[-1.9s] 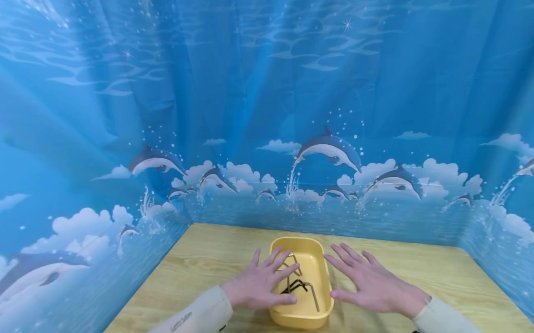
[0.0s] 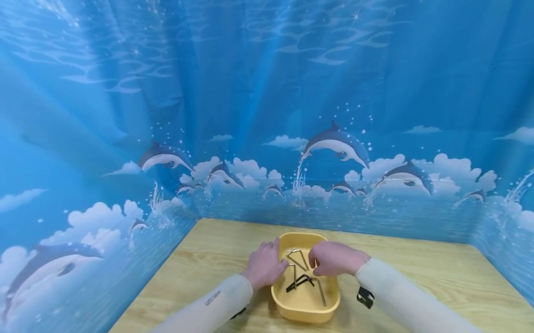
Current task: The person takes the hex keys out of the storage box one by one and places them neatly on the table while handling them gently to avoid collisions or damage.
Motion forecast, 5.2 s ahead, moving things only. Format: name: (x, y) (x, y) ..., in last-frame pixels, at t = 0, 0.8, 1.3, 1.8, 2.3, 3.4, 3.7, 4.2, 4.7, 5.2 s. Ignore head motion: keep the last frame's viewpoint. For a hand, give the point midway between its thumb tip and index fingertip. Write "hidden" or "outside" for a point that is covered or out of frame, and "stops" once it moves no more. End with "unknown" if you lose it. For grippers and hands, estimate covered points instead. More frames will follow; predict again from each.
silver hex key: (321, 290) (321, 290) (320, 291) (317, 292) (314, 288) (347, 265) (358, 270) (360, 278) (358, 284) (355, 288)
right hand: (314, 274) (316, 275) (316, 277) (316, 277) (307, 273) (349, 256) (356, 258) (359, 267) (355, 273) (349, 276)

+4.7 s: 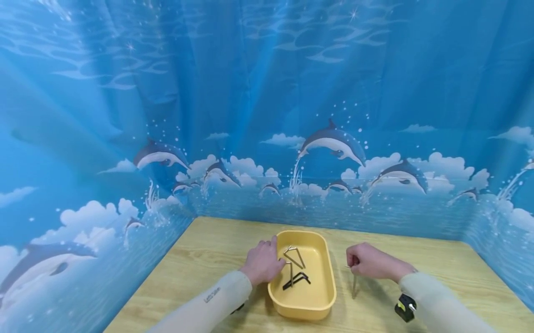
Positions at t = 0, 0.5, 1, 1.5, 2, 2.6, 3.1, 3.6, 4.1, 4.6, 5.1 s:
right hand: (351, 271) (345, 274) (344, 273) (344, 272) (344, 271) (340, 268) (326, 249) (299, 255) (291, 265) (292, 266) unknown

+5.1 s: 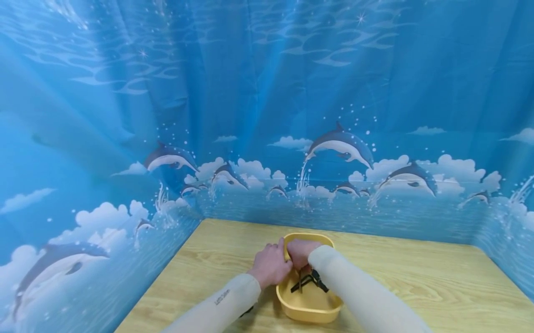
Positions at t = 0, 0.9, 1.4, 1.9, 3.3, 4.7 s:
silver hex key: (301, 276) (303, 279) (311, 275) (323, 267) (374, 284) (370, 289)

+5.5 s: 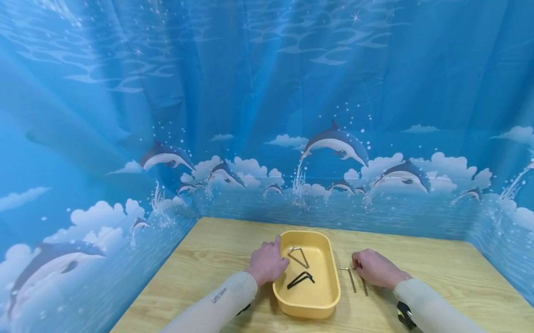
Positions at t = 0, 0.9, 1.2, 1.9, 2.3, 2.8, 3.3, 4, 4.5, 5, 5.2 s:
silver hex key: (295, 259) (295, 259) (295, 259) (295, 259) (295, 259) (295, 259) hidden hidden hidden (306, 264) (309, 264)
right hand: (357, 270) (350, 256) (336, 249) (303, 248) (294, 251) (287, 254) (288, 256) (290, 259) unknown

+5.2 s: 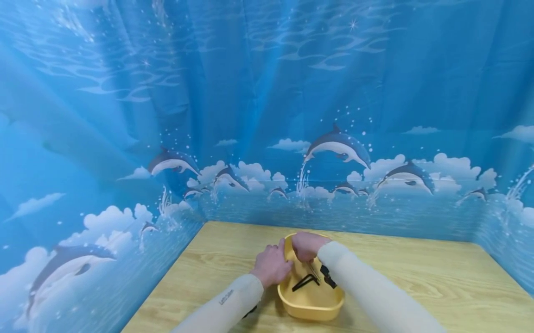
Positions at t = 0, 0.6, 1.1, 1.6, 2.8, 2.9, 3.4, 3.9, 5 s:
silver hex key: (313, 265) (318, 265) (323, 259) (338, 259) (381, 280) (381, 281) (384, 286) stops
right hand: (303, 258) (309, 256) (315, 250) (333, 249) (374, 270) (375, 271) (376, 275) (379, 277) (375, 273)

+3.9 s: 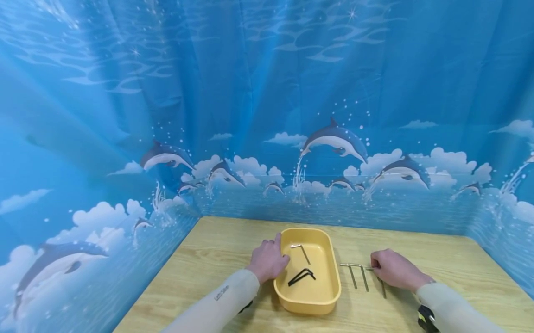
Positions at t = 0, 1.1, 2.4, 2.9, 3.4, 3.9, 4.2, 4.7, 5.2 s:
silver hex key: (382, 283) (379, 282) (375, 272) stops
right hand: (374, 271) (371, 268) (349, 248) (319, 241) (299, 247) (298, 248) (297, 249) (298, 250) (303, 253)

